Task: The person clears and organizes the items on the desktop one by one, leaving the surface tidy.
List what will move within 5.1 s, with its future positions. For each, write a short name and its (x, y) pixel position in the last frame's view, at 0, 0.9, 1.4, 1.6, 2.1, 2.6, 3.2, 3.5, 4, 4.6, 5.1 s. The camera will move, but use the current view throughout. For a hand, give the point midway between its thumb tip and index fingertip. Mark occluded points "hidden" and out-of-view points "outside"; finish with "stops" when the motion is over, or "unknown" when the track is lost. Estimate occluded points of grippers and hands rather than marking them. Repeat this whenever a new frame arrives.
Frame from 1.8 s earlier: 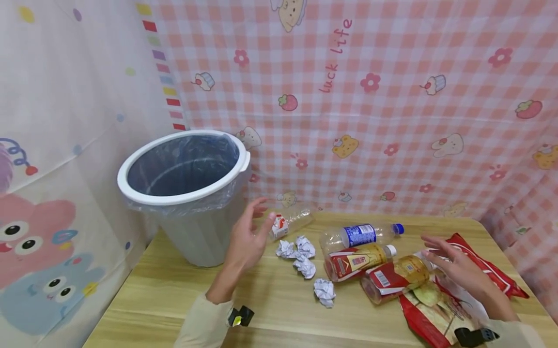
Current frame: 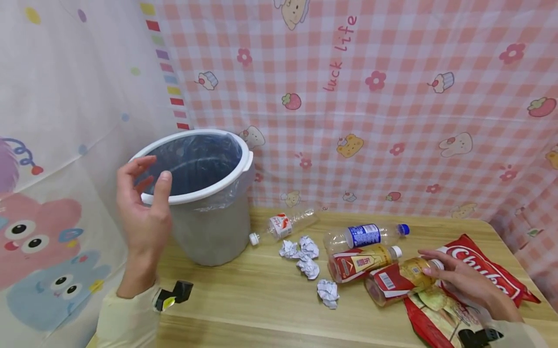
red and gold labeled plastic bottle: (401, 279) (396, 282) (396, 280) (397, 280) (397, 278) (398, 278) (404, 272) (402, 266) (394, 252) (388, 226) (376, 202)
left hand: (164, 166) (125, 165) (120, 162) (122, 162) (132, 163) (144, 169) (143, 173) stops
right hand: (413, 257) (407, 262) (405, 259) (405, 259) (407, 260) (408, 259) (414, 254) (413, 248) (406, 236) (401, 213) (392, 191)

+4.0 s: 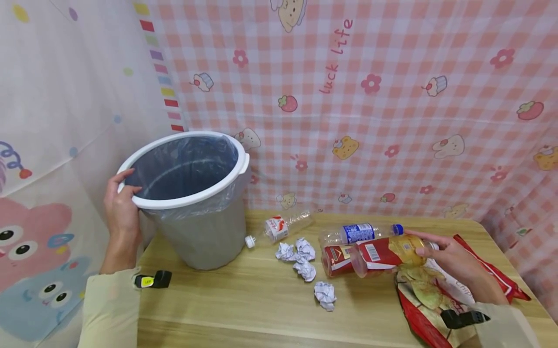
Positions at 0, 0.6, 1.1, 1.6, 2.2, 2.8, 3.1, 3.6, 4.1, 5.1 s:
red and gold labeled plastic bottle: (391, 253) (384, 227) (372, 204) (356, 182) (323, 160) (286, 149) (267, 149) (235, 154) (213, 154) (183, 167)
right hand: (401, 237) (397, 214) (388, 192) (374, 172) (343, 149) (309, 139) (292, 139) (262, 141) (238, 141) (207, 154)

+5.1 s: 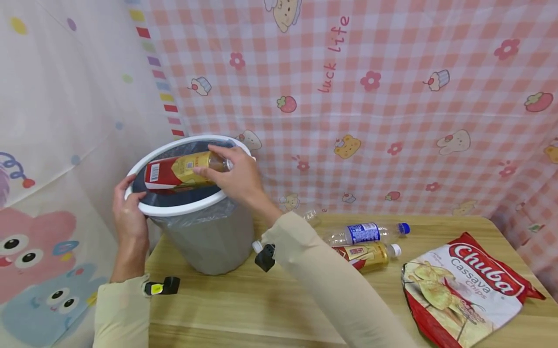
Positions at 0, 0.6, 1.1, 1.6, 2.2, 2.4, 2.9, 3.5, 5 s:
red and gold labeled plastic bottle: (182, 171) (185, 183) (189, 191) (192, 192) hidden hidden hidden hidden hidden
right hand: (206, 158) (202, 165) (201, 170) (201, 174) (200, 176) (200, 176) (200, 174) (210, 173) (307, 178)

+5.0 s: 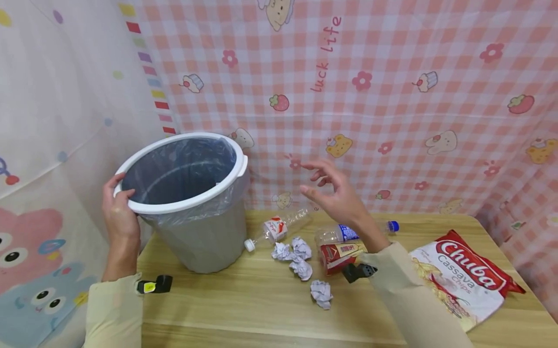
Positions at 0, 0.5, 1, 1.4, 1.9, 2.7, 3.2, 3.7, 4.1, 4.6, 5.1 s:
right hand: (299, 176) (327, 193) (352, 205) (371, 217) (385, 230) (371, 239) (366, 238) (362, 240) stops

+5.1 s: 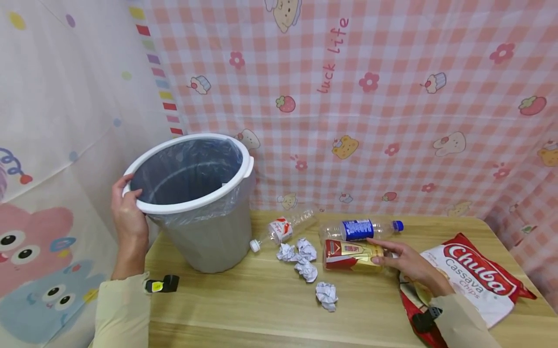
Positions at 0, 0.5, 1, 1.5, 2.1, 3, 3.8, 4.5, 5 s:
red and gold labeled plastic bottle: (356, 255) (356, 254) (355, 253) (353, 248) (348, 230) (340, 209) (329, 196) (314, 183) (302, 174)
right hand: (366, 244) (365, 244) (365, 242) (365, 237) (361, 220) (355, 201) (347, 187) (332, 174) (322, 166)

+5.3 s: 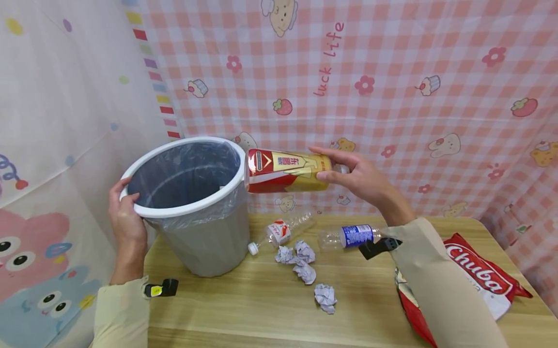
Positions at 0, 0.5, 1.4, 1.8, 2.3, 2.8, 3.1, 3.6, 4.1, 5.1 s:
red and gold labeled plastic bottle: (292, 171) (275, 162) (245, 159) (229, 159) (215, 163) (205, 164) (197, 164) (190, 168) (188, 172) (191, 179)
right hand: (312, 163) (296, 156) (269, 152) (254, 152) (239, 155) (228, 156) (223, 157) (212, 162) stops

